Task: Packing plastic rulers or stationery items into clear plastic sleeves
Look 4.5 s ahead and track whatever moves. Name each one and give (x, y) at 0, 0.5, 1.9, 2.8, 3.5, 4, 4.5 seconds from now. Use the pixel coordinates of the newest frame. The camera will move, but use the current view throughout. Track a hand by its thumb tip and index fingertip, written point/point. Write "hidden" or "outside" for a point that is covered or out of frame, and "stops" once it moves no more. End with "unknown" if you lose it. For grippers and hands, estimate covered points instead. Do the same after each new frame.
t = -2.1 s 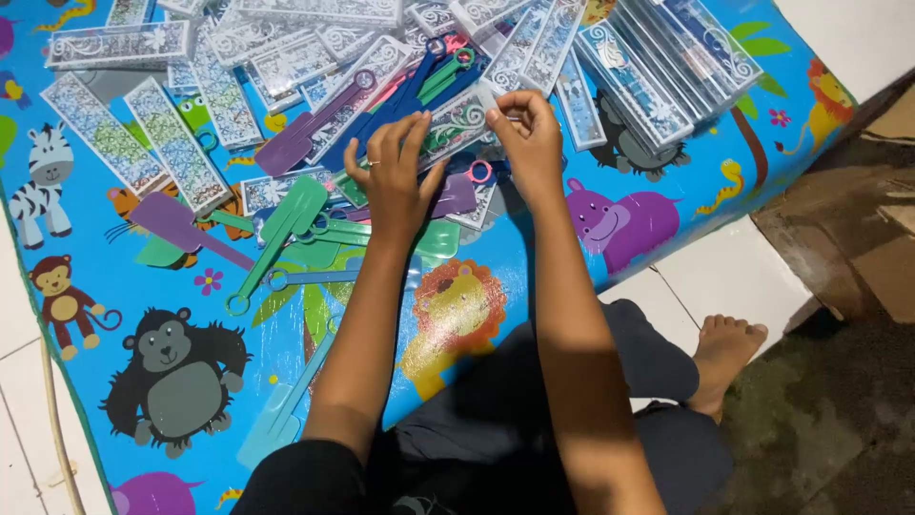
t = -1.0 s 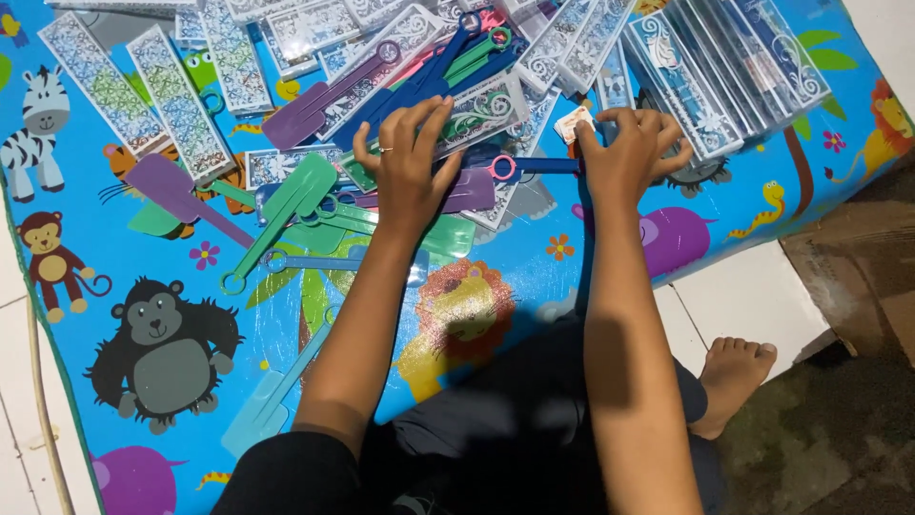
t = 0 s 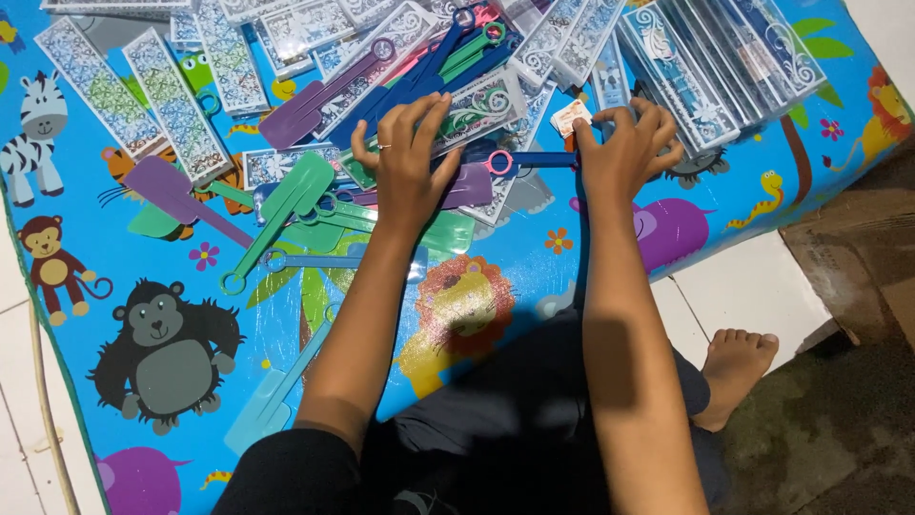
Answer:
small printed paper card: (572, 119) (572, 119) (574, 120) (570, 108) (529, 118) (511, 129) (540, 113)
left hand: (457, 147)/(447, 98) (459, 149)/(449, 100) (459, 149)/(451, 102) (460, 157)/(454, 107) (461, 156)/(453, 108) (470, 156)/(449, 105) (475, 153)/(446, 103)
right hand: (576, 118)/(595, 129) (571, 121)/(593, 130) (587, 118)/(590, 109) (583, 114)/(592, 104) (542, 123)/(547, 118) (523, 136)/(530, 132) (554, 123)/(561, 114)

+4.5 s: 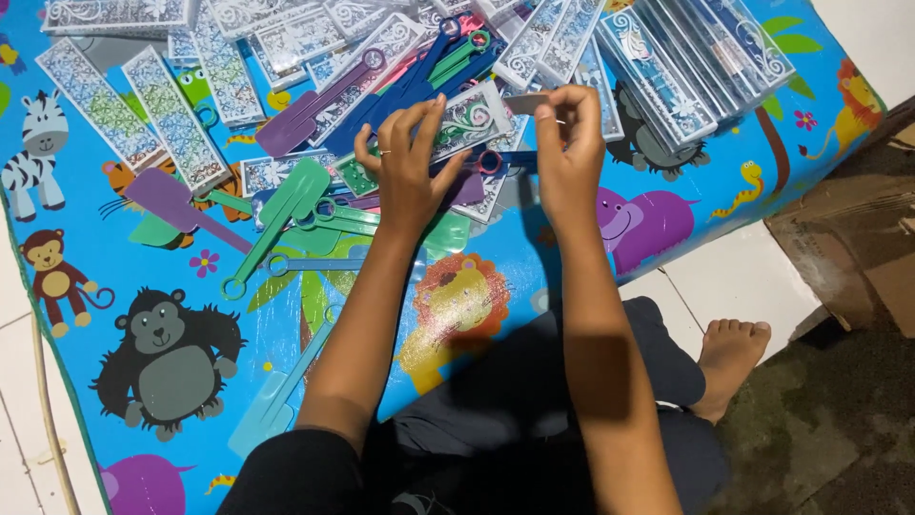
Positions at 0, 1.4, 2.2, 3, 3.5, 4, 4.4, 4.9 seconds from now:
left hand: (469, 148)/(440, 99) (470, 151)/(446, 104) (472, 152)/(450, 107) stops
right hand: (542, 112)/(549, 103) (554, 106)/(556, 104) (547, 109)/(547, 100) (545, 111)/(547, 103) (545, 108)/(545, 102) (538, 112)/(529, 109) (541, 112)/(524, 113) (542, 115)/(527, 117)

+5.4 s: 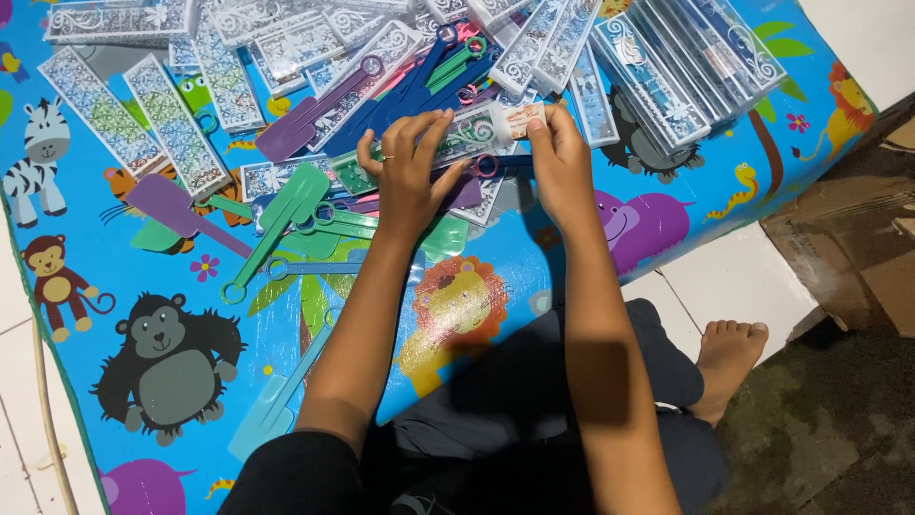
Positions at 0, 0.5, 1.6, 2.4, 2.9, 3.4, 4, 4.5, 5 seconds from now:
clear patterned box with green spatula: (423, 149) (424, 149) (425, 149) (496, 89) (475, 108) (468, 109) stops
small printed paper card: (520, 120) (509, 123) (492, 130) (569, 95) (552, 104) (543, 105) (545, 105) (544, 110) (540, 114)
left hand: (468, 157)/(451, 114) (468, 157)/(453, 112) (469, 159)/(457, 114) (400, 127)/(357, 90) (376, 119)/(371, 103) (369, 117)/(373, 111) stops
right hand: (538, 122)/(523, 128) (520, 129)/(511, 127) (499, 139)/(511, 112) (577, 112)/(599, 92) (565, 116)/(581, 99) (558, 118)/(574, 98) (559, 116)/(576, 99) (555, 114)/(574, 103) (554, 119)/(571, 108)

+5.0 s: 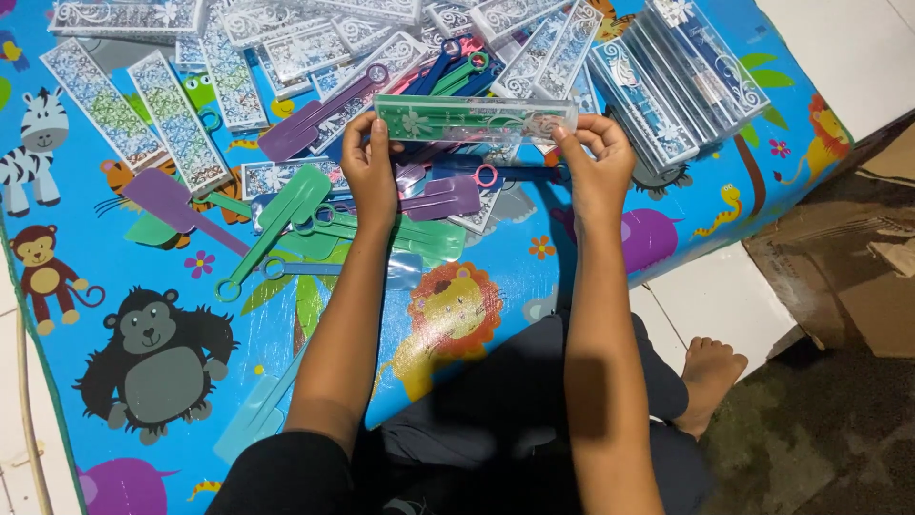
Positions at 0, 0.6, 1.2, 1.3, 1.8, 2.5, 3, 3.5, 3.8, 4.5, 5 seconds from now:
clear patterned box with green spatula: (476, 119) (476, 119) (478, 118) (479, 118) (489, 116) (490, 110) (496, 107) (507, 105) (519, 106) (520, 91) (530, 89)
small printed paper card: (545, 124) (542, 129) (542, 125) (543, 124) (553, 116) (554, 106) (558, 102) (555, 104) (563, 106) (502, 119) (515, 121)
left hand: (377, 121)/(383, 115) (377, 122)/(383, 114) (378, 120)/(383, 114) (378, 120)/(384, 114) (394, 126)/(397, 121) (394, 126)/(395, 115) (401, 129)/(392, 108) (440, 148)/(402, 99) (451, 160)/(414, 110) (466, 172)/(420, 138) (479, 185)/(448, 121)
right hand: (558, 130)/(574, 120) (557, 131)/(566, 122) (556, 130)/(574, 113) (561, 128)/(576, 109) (568, 125)/(591, 98) (561, 133)/(600, 81) (565, 127)/(605, 78) (573, 126)/(604, 85) (586, 127)/(635, 78) (511, 142)/(592, 88) (527, 141)/(577, 84)

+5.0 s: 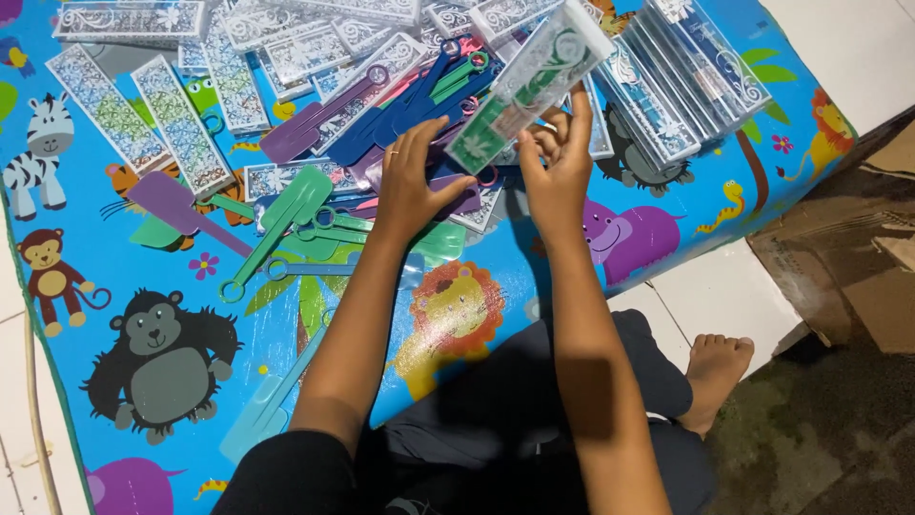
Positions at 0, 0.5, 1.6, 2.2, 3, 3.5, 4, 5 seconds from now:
clear patterned box with green spatula: (526, 86) (512, 86) (501, 82) (501, 82) (483, 98) (466, 129) (461, 146) (462, 153)
left hand: (478, 183)/(445, 120) (473, 173)/(448, 120) (469, 169)/(456, 126) (473, 169)/(463, 130) (458, 120)/(451, 67) (437, 113)/(430, 78) (444, 104)/(429, 93) (449, 114)/(457, 94)
right hand: (524, 138)/(574, 80) (493, 149)/(516, 103) (497, 149)/(513, 109) (499, 150)/(513, 109) (494, 168)/(502, 129) (484, 188)/(485, 160) (471, 190)/(471, 160) (470, 191)/(471, 151)

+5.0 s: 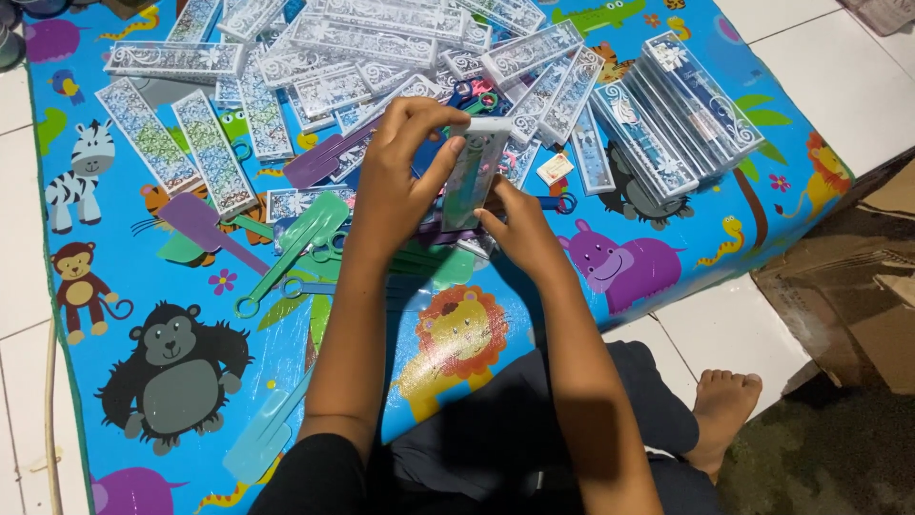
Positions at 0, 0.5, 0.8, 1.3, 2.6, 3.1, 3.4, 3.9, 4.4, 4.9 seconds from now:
clear patterned box with green spatula: (472, 175) (472, 175) (475, 182) (480, 189) (479, 195) (480, 193) (479, 193) (481, 194) (486, 197) (487, 198)
left hand: (459, 136)/(467, 119) (461, 137)/(472, 114) (461, 143)/(477, 121) (469, 150)/(490, 132) (480, 156)/(483, 143) (477, 156)/(472, 147) (478, 154)/(469, 151) (477, 157)/(471, 150) (488, 155)/(483, 156) (491, 160)/(487, 161)
right hand: (479, 213)/(480, 176) (477, 214)/(480, 175) (474, 195)/(497, 148) (508, 175)/(524, 140) (503, 183)/(514, 149) (505, 180)/(517, 150) (506, 181)/(514, 149) (512, 177)/(521, 158) (527, 171)/(536, 151) (529, 168)/(530, 149)

